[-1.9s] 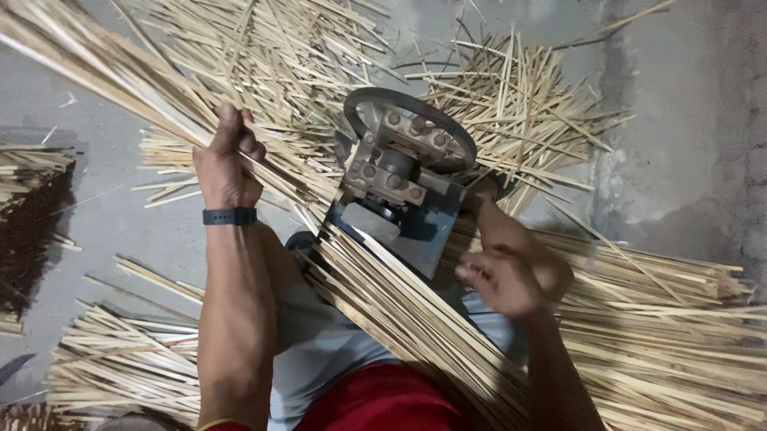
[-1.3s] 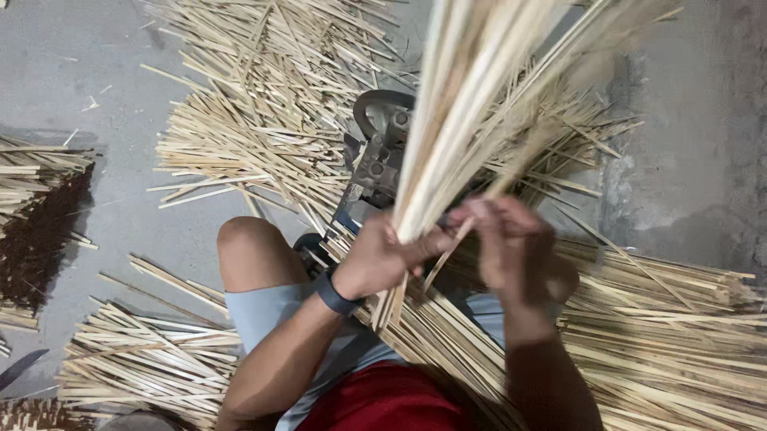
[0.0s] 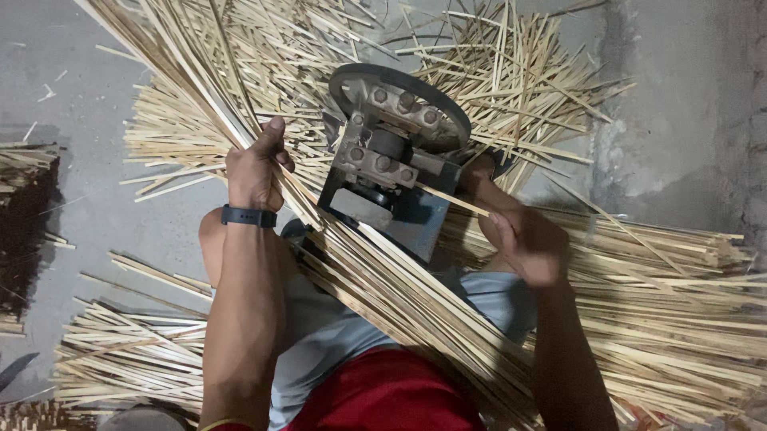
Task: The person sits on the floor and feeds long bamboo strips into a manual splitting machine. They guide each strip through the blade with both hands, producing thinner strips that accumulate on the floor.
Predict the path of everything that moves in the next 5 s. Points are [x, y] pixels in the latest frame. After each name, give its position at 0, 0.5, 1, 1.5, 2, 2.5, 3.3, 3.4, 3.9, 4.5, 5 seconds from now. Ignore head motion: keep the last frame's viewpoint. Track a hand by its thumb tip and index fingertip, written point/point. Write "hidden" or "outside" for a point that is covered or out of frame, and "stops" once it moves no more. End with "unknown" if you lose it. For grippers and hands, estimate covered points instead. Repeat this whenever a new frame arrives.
bundle of split bamboo strips: [210, 96] [220, 92] [224, 91] [224, 93] [145, 89] [248, 88] [176, 92] [176, 90] [238, 89] [96, 74] [416, 89]
single bamboo strip: [455, 201] [450, 196] [432, 193] hidden hidden hidden hidden hidden hidden hidden hidden
left hand: [278, 120]/[277, 124] [290, 122]/[280, 128] [295, 121]/[292, 127] [291, 126]/[277, 130] [239, 115]/[227, 116] [296, 115]/[302, 120] [246, 107]/[253, 118] [250, 107]/[256, 113] [303, 126]/[292, 126] [169, 60]/[173, 66] [432, 197]/[424, 196]
right hand: [494, 214]/[499, 214] [486, 210]/[491, 202] [449, 208]/[451, 201] [451, 275]/[449, 275] [506, 227]/[507, 222] [451, 270]/[451, 265] [473, 260]/[477, 258] [491, 255]/[490, 254] [472, 216]/[474, 204] [469, 219]/[474, 201] [512, 177]/[503, 174]

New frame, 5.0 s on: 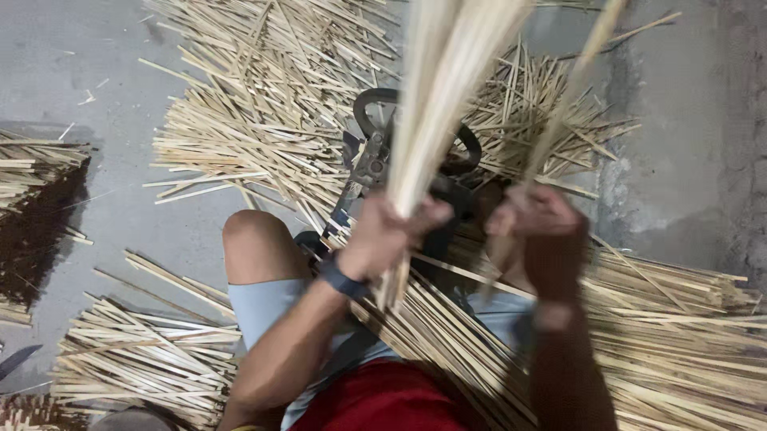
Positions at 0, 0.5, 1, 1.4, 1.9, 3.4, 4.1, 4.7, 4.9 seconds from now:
bundle of split bamboo strips: [434, 114] [253, 95] [275, 99] [188, 109] [264, 98] [259, 99] [468, 121] [244, 99] [261, 100]
left hand: [443, 214]/[434, 212] [310, 132]/[296, 136] [320, 130]/[325, 136] [261, 119]/[270, 128] [325, 137]/[313, 137] [310, 129]/[316, 135] [462, 236]/[467, 207] [303, 126]/[287, 128] [319, 140]/[306, 142]
right hand: [519, 201]/[510, 198] [518, 251]/[522, 261] [471, 275]/[473, 269] [557, 275]/[555, 268] [512, 256]/[515, 246] [499, 246]/[509, 252] [469, 204]/[462, 191] [535, 259]/[535, 256] [510, 242]/[507, 243]

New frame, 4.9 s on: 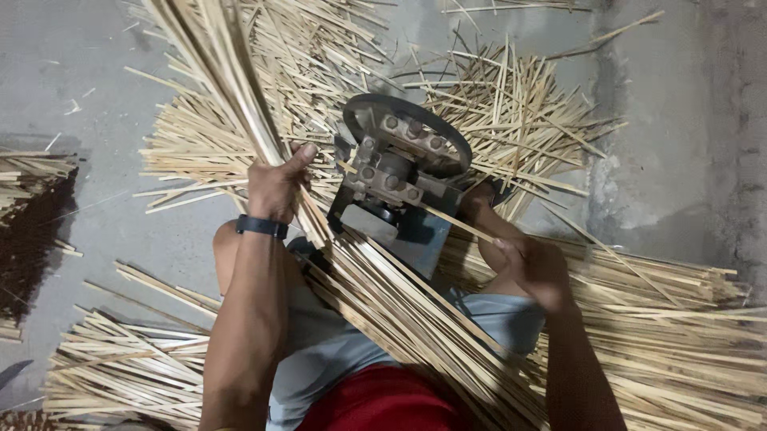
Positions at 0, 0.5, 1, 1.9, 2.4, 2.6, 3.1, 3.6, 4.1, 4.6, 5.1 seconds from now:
bundle of split bamboo strips: [249, 108] [260, 106] [201, 113] [246, 105] [246, 106] [240, 105] [218, 112] [224, 119] [247, 115] [208, 113] [156, 113]
left hand: [309, 146]/[297, 148] [306, 134]/[310, 138] [273, 131]/[277, 145] [309, 142]/[298, 145] [308, 144]/[300, 146] [301, 141]/[300, 146] [288, 137]/[270, 133] [289, 137]/[274, 133] [310, 143]/[302, 153] [288, 133]/[290, 134] [237, 136]/[242, 128]
right hand: [504, 243]/[500, 243] [450, 305]/[450, 304] [570, 264]/[565, 268] [513, 249]/[519, 251] [499, 243]/[501, 223] [474, 264]/[470, 252] [443, 313]/[444, 303] [478, 291]/[481, 286] [526, 261]/[525, 255] [482, 265]/[491, 239] [472, 243]/[472, 234]

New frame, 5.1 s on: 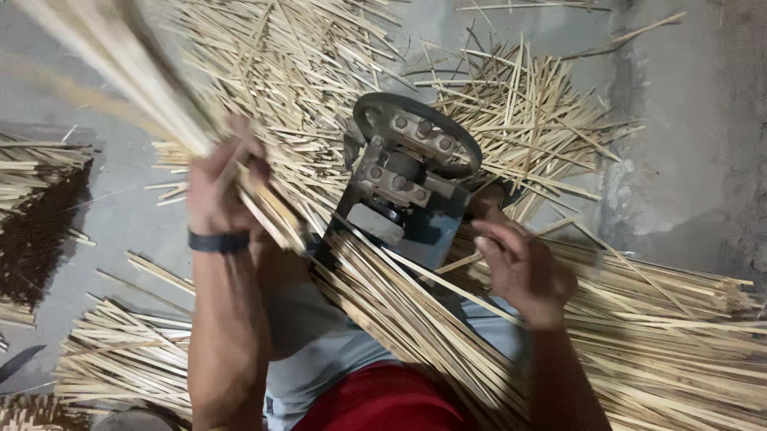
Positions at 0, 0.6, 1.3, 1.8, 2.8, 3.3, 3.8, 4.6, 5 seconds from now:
bundle of split bamboo strips: [168, 108] [271, 113] [188, 105] [532, 138] hidden hidden hidden hidden hidden
long brownish bamboo strip: hidden hidden hidden hidden [487, 239] [354, 170] [219, 95] [262, 116] [277, 122]
left hand: [247, 133]/[252, 125] [328, 182]/[328, 177] [271, 138]/[277, 149] [512, 218]/[517, 189] [264, 180]/[266, 193] [320, 138]/[325, 133] [259, 121]/[265, 106] [276, 129]/[288, 137] [281, 129]/[299, 132]
right hand: [480, 245]/[479, 236] [567, 233]/[557, 237] [473, 254]/[482, 238] [456, 290]/[449, 282] [515, 261]/[525, 252] [476, 239]/[481, 224] [513, 292]/[510, 287] [440, 289]/[444, 283] [466, 295]/[465, 289]

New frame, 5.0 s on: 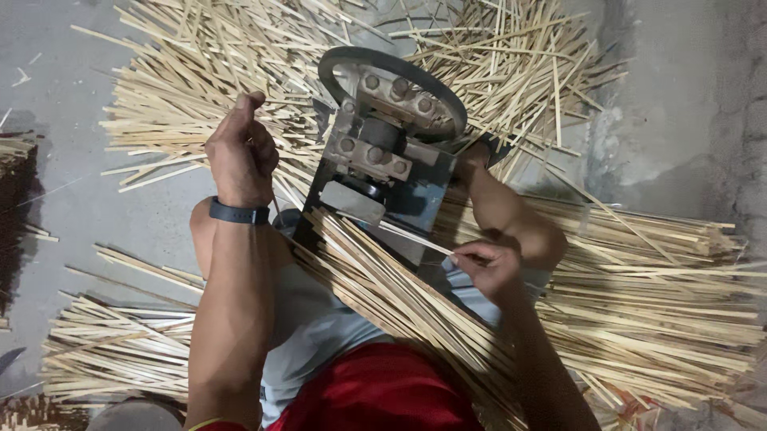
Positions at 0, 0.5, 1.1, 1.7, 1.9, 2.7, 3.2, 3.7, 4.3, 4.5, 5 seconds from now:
long brownish bamboo strip: [234, 90] [227, 93] [230, 92] [121, 105] [131, 101] [169, 77] [181, 78] [219, 105] [162, 110] [129, 100] [122, 165]
thin flexible bamboo strip: hidden hidden hidden [484, 205] [445, 190] [245, 89] [254, 90] [282, 157] [393, 123] [400, 106] [167, 111]
left hand: [239, 98]/[261, 100] [258, 106]/[272, 119] [288, 104]/[298, 106] [213, 104]/[231, 97] [230, 103]/[246, 92] [238, 102]/[266, 103] [246, 104]/[275, 105] [282, 145]/[306, 159] [271, 209]/[302, 212] [281, 196]/[313, 196] [183, 169]/[213, 158]
right hand: [456, 261]/[455, 255] [530, 245]/[536, 237] [481, 218]/[485, 211] [521, 215]/[518, 213] [488, 206]/[490, 203] [513, 205]/[515, 210] [516, 203]/[529, 206] [465, 191]/[481, 158] [510, 150]/[497, 153] [500, 173]/[482, 176] [417, 288]/[429, 258]

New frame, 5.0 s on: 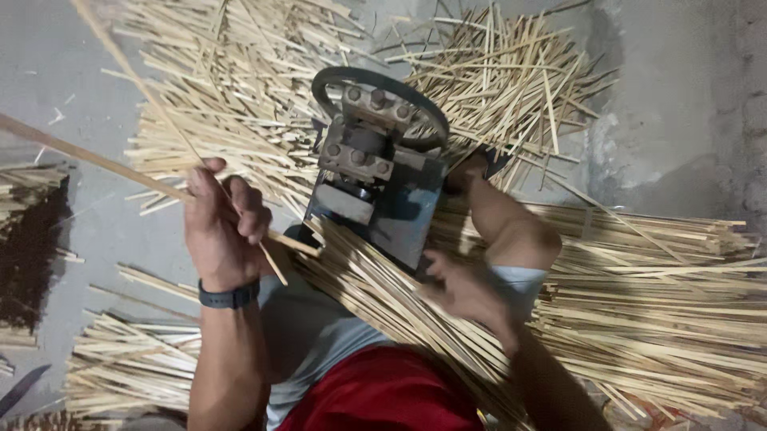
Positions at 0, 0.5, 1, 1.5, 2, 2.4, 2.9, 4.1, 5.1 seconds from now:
bundle of thick bamboo strips: [407, 311] [426, 276] [458, 282] stops
long brownish bamboo strip: [138, 177] [144, 169] [168, 136] [190, 94] [229, 108] [175, 99] [582, 160] [212, 109] [225, 110]
thin flexible bamboo strip: [177, 129] [191, 143] [222, 130] [209, 83] [232, 104] [178, 97] [592, 149] [216, 107] [229, 107]
single bamboo strip: hidden hidden hidden [492, 222] [438, 195] [272, 124] [562, 100] hidden hidden
left hand: [191, 180]/[218, 170] [198, 177]/[222, 173] [221, 149]/[243, 149] [230, 106]/[252, 119] [285, 120]/[294, 127] [229, 94]/[245, 102] [467, 238]/[459, 245] [261, 127]/[276, 134] [272, 114]/[283, 114]
right hand: [419, 294]/[429, 264] [449, 286]/[443, 257] [461, 264]/[466, 256] [533, 238]/[540, 230] [482, 214]/[483, 205] [466, 239]/[472, 229] [506, 176]/[492, 172] [488, 244]/[487, 238] [464, 249]/[469, 244]

